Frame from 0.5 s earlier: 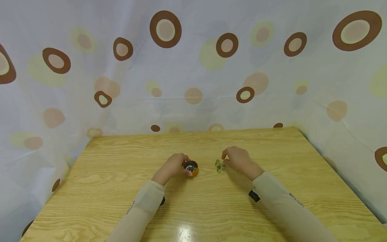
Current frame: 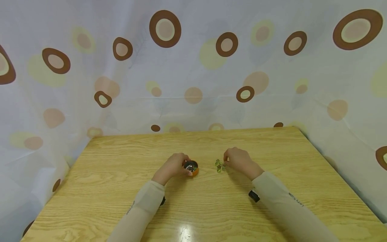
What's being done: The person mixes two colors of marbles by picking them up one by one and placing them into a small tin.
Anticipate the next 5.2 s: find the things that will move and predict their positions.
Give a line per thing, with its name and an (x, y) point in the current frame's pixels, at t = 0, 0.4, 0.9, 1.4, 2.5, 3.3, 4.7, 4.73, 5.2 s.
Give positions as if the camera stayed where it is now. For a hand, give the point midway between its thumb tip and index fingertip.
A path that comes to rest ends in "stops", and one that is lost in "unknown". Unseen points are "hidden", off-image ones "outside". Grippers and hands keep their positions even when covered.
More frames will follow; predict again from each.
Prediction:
small glass marble: (224, 164) (225, 164) (225, 164) (223, 161) (197, 159) hidden hidden hidden hidden
right hand: (227, 162) (228, 163) (228, 162) (225, 159) (202, 159) (203, 159) (223, 159) (223, 159) (227, 164)

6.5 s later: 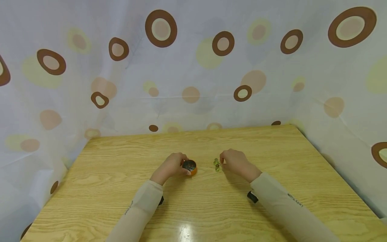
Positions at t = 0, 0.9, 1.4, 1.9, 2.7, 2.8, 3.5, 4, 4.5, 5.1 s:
small glass marble: (221, 165) (200, 159) (190, 163) hidden hidden hidden hidden hidden hidden hidden
right hand: (225, 164) (204, 159) (195, 163) (196, 163) (208, 159) (210, 159) (219, 163) (221, 168) stops

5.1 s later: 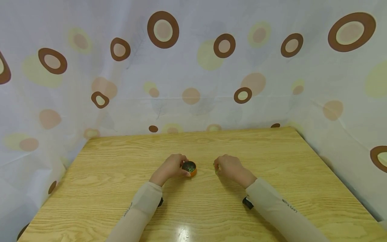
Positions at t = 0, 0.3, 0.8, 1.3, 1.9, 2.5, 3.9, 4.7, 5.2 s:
green glass marble: (216, 169) (216, 169) (210, 168) (204, 166) (194, 165) (191, 165) hidden hidden hidden
right hand: (221, 171) (219, 169) (213, 167) (207, 165) (198, 165) (194, 165) (222, 163) (224, 167) (225, 169)

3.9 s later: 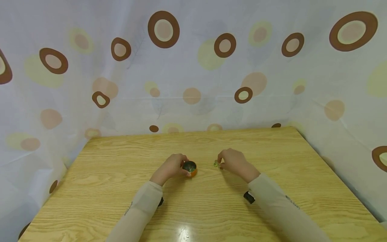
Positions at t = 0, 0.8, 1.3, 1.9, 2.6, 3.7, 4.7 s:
green glass marble: (219, 166) (220, 167) (220, 167) (216, 166) (202, 163) hidden hidden
right hand: (222, 163) (224, 167) (225, 169) (220, 166) (206, 163) (193, 166) (211, 156)

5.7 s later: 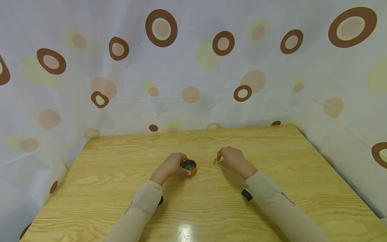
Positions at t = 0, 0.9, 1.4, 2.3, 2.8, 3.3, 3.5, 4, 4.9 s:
green glass marble: (215, 163) (215, 163) (214, 163) (208, 161) (201, 162) (194, 162) (193, 163) hidden hidden
right hand: (223, 160) (224, 164) (221, 163) (214, 160) (204, 162) (198, 162) (196, 162) (197, 161) (209, 150)

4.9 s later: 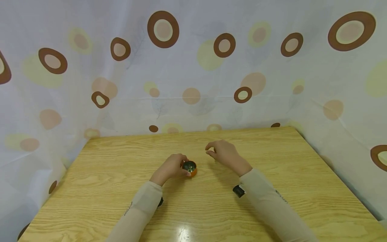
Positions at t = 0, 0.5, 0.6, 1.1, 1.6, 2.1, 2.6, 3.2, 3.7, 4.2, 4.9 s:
clear glass marble: hidden (217, 153) (217, 153) (217, 153) (217, 153) (217, 153) (220, 150) (223, 152) (219, 152) (208, 152) (193, 161)
right hand: (210, 151) (217, 149) (218, 149) (221, 151) (221, 150) (222, 149) (224, 150) (225, 151) (222, 152) (211, 152) (197, 160)

